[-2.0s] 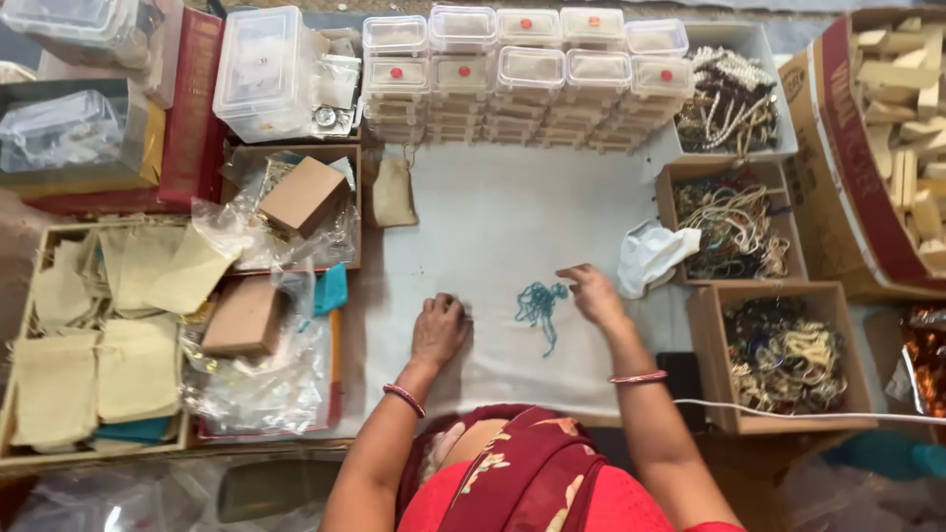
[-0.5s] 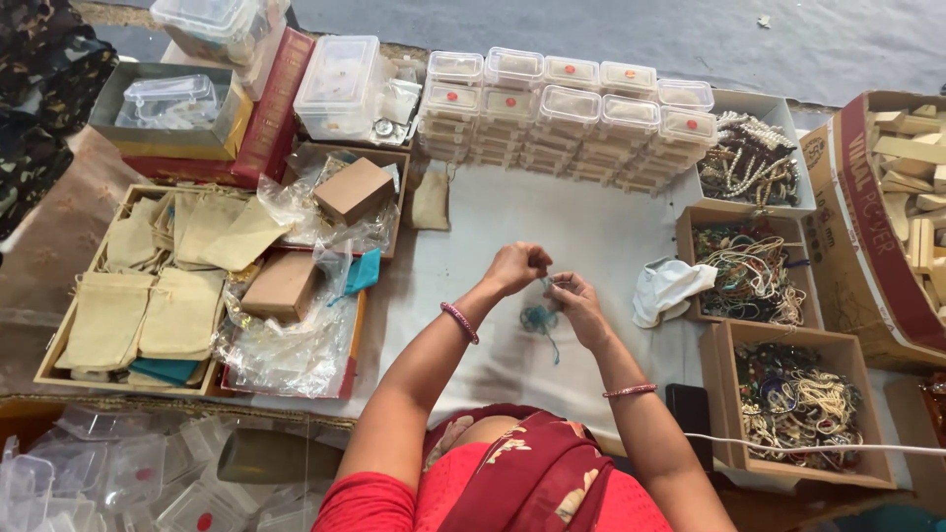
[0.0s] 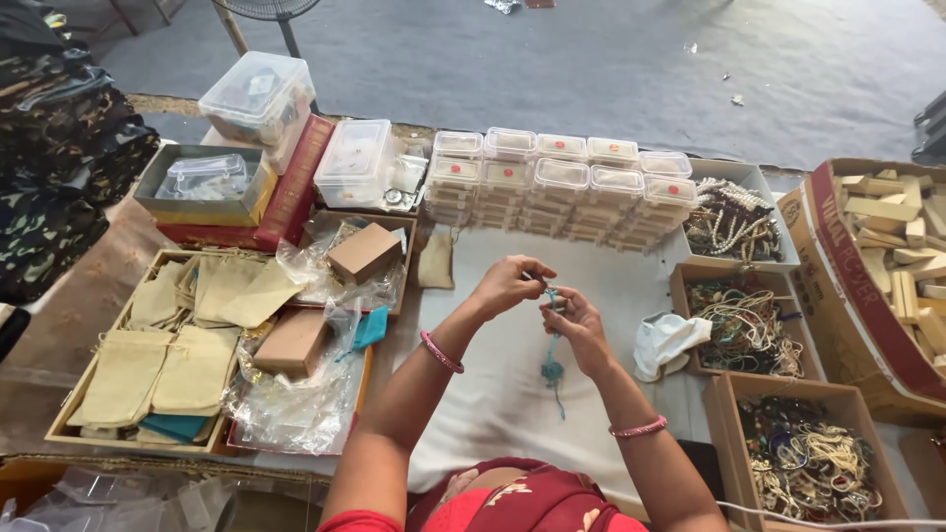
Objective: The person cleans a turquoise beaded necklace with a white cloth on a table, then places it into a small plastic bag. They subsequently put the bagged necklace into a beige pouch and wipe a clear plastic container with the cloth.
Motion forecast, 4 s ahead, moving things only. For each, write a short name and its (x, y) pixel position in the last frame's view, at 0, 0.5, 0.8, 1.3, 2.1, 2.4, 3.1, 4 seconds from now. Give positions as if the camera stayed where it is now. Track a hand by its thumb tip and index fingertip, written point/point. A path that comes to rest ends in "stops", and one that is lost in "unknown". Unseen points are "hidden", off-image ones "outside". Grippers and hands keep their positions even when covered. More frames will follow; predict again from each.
turquoise beaded necklace: (551, 359) (552, 352) (551, 349) (541, 287) (538, 335) (559, 328) (532, 324) (534, 318)
white cleaning cloth: (667, 343) (667, 343) (667, 343) (667, 343) (667, 343) (667, 343) (577, 291) (620, 261)
left hand: (542, 283)/(552, 276) (528, 271)/(534, 262) (539, 279)/(543, 264) (484, 239)/(470, 227) (424, 345)/(419, 336) (436, 349)/(429, 344) (426, 350)/(419, 348) (423, 350)/(418, 351)
right hand: (549, 309)/(549, 294) (547, 293)/(543, 287) (543, 284)/(542, 282) (552, 302)/(550, 297) (656, 326)/(654, 322) (696, 311)/(695, 303) (582, 312)/(576, 301) (621, 287)/(617, 269)

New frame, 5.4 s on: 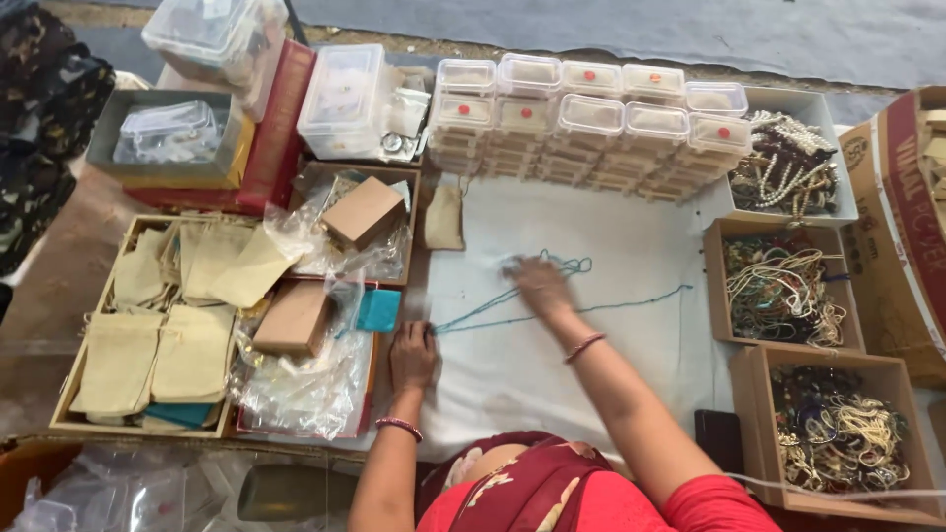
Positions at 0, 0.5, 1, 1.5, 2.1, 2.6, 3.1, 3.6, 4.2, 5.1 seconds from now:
turquoise beaded necklace: (511, 299) (556, 311) (557, 307) (573, 313) (543, 309) (541, 307) (551, 309) (547, 310) (552, 329) (567, 322)
white cleaning cloth: (517, 266) (613, 255) (589, 291) (478, 309) (675, 271) (583, 302) (689, 352) (697, 381) (697, 381) (472, 317)
right hand: (522, 278)/(505, 272) (623, 262)/(626, 263) (610, 313)/(589, 290) (494, 330)/(475, 318) (676, 280)/(675, 272) (599, 322)/(576, 306) (678, 376)/(699, 362) (689, 327)/(673, 300) (702, 338)/(696, 334) (472, 337)/(458, 320)

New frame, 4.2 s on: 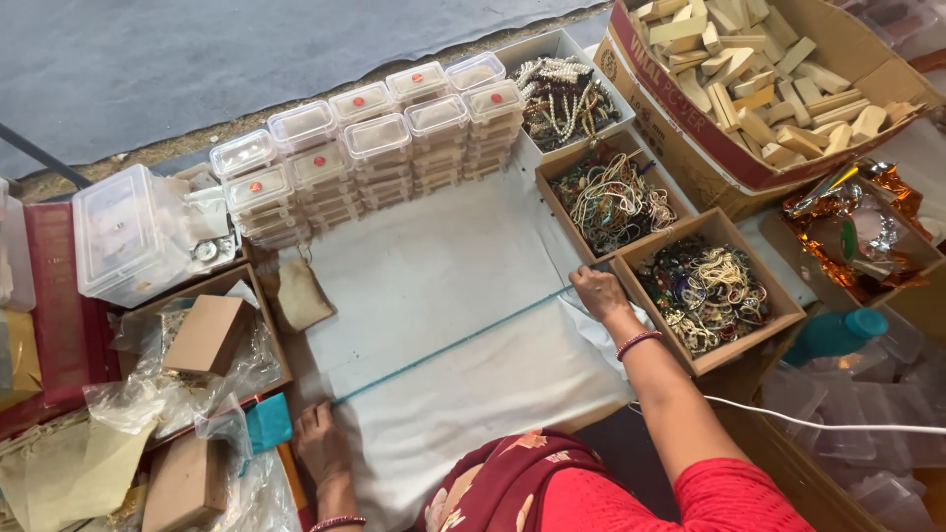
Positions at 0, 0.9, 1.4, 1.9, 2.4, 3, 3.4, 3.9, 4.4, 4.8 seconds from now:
turquoise beaded necklace: (455, 344) (465, 331) (452, 346) (460, 344) (450, 348) (456, 353) (469, 345) (475, 339) (457, 347) (473, 334)
white cleaning cloth: (596, 331) (370, 379) (545, 277) (506, 311) (397, 270) (384, 277) (387, 281) (352, 356) (533, 253) (378, 363)
left hand: (327, 410)/(327, 400) (335, 410)/(329, 396) (332, 402)/(326, 393) (329, 403)/(322, 400) (332, 407)/(322, 399) (323, 420)/(325, 401) (349, 410)/(340, 402) (348, 408)/(342, 401) (341, 407)/(333, 403) (338, 404)/(332, 399)
right hand: (585, 282)/(579, 281) (377, 398)/(357, 389) (547, 278)/(546, 274) (534, 304)/(520, 289) (454, 326)/(441, 287) (585, 295)/(575, 293) (429, 304)/(411, 278) (384, 386)/(362, 377) (535, 279)/(527, 268) (422, 380)/(397, 367)

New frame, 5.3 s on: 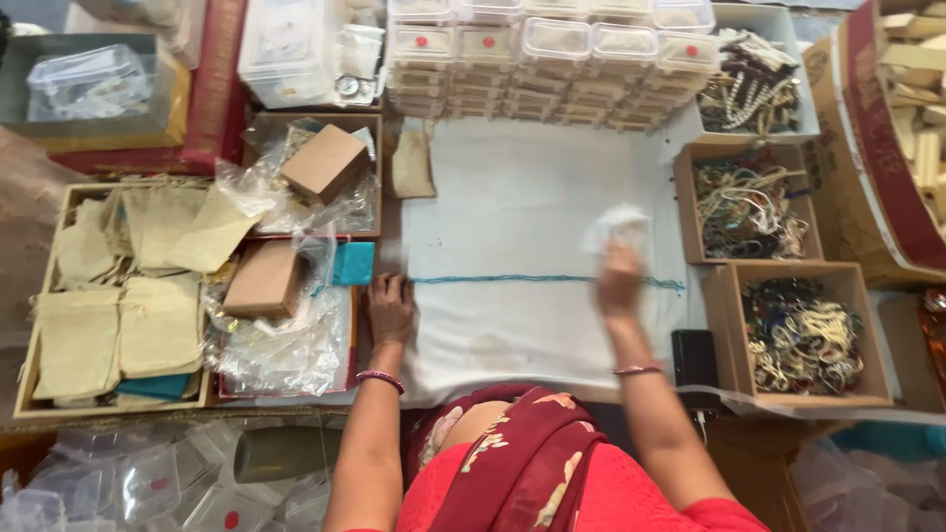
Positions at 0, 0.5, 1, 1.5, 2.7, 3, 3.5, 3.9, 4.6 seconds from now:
turquoise beaded necklace: (540, 278) (527, 277) (543, 282) (528, 276) (564, 284) (530, 286) (551, 277) (536, 279) (530, 276)
white cleaning cloth: (619, 231) (590, 259) (465, 268) (644, 247) (492, 263) (631, 252) (485, 255) (673, 251) (614, 259)
right hand: (608, 249)/(606, 244) (623, 298)/(603, 272) (506, 296)/(482, 278) (660, 284)/(650, 257) (522, 292)/(495, 278) (649, 283)/(630, 268) (493, 295)/(492, 284) (664, 275)/(662, 278) (636, 287)/(617, 270)

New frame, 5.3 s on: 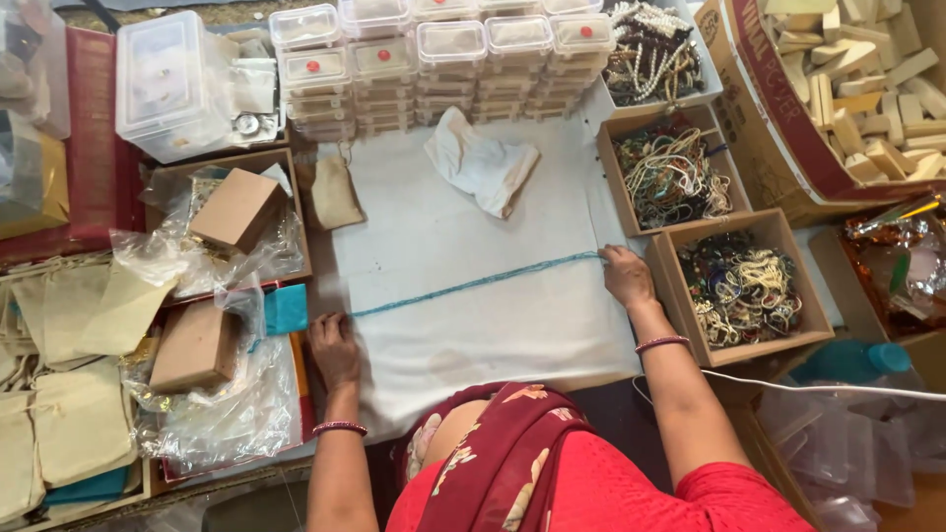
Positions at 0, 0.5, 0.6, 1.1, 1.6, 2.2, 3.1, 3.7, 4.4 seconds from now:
turquoise beaded necklace: (476, 282) (480, 292) (480, 289) (505, 295) (510, 297) (480, 293) (479, 290) (488, 285) (490, 286)
white cleaning cloth: (480, 163) (480, 163) (480, 163) (480, 163) (375, 272) (581, 233) (584, 234) (533, 250) (528, 248)
left hand: (346, 320)/(341, 315) (341, 319)/(340, 312) (340, 320)/(341, 312) (361, 331)/(355, 318) (363, 327)/(358, 318) (358, 323)/(353, 311) (354, 322)/(347, 318) (353, 319)/(346, 315) (348, 326)/(352, 312)
right hand: (606, 268)/(599, 252) (616, 267)/(612, 263) (616, 265)/(612, 261) (545, 225)/(540, 198) (381, 313)/(371, 294) (572, 264)/(567, 244) (591, 264)/(580, 243) (569, 291)/(541, 270) (558, 285)/(539, 267)

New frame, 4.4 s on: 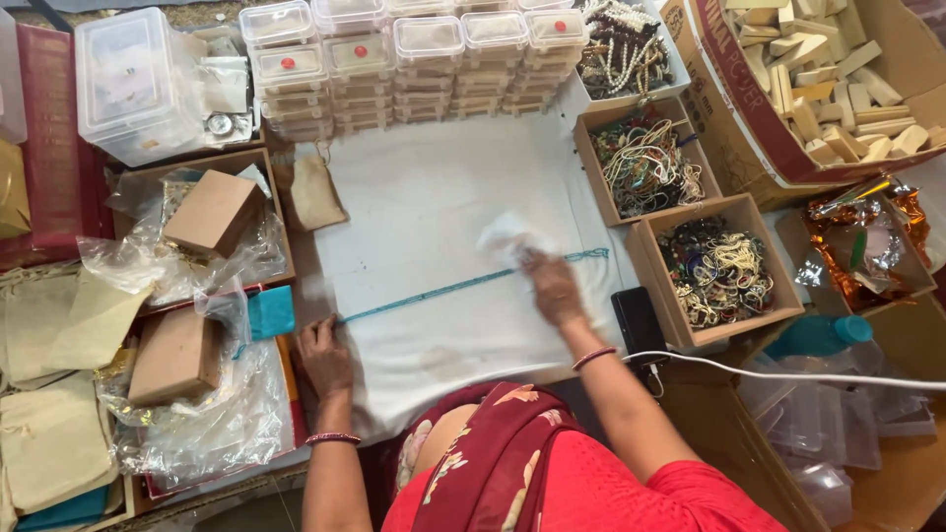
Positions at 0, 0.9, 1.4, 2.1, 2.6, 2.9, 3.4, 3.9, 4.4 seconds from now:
turquoise beaded necklace: (473, 281) (437, 292) (447, 289) (434, 285) (452, 282) (464, 281) (447, 286) (463, 278) (487, 270)
white cleaning cloth: (510, 241) (581, 225) (562, 231) (578, 237) (578, 237) (573, 223) (439, 239) (519, 220) (396, 263)
left hand: (330, 331)/(333, 316) (281, 323)/(279, 315) (433, 260)/(439, 250) (401, 312)/(395, 306) (415, 317)/(402, 303) (418, 313)/(405, 302) (420, 315)/(411, 300) (405, 310)/(401, 301) (401, 310)/(398, 303)
right hand: (541, 276)/(521, 259) (595, 244)/(591, 217) (579, 247)/(574, 223) (526, 268)/(514, 253) (508, 253)/(509, 251) (546, 247)/(545, 243) (462, 264)/(443, 252) (536, 258)/(530, 237) (424, 306)/(410, 277)

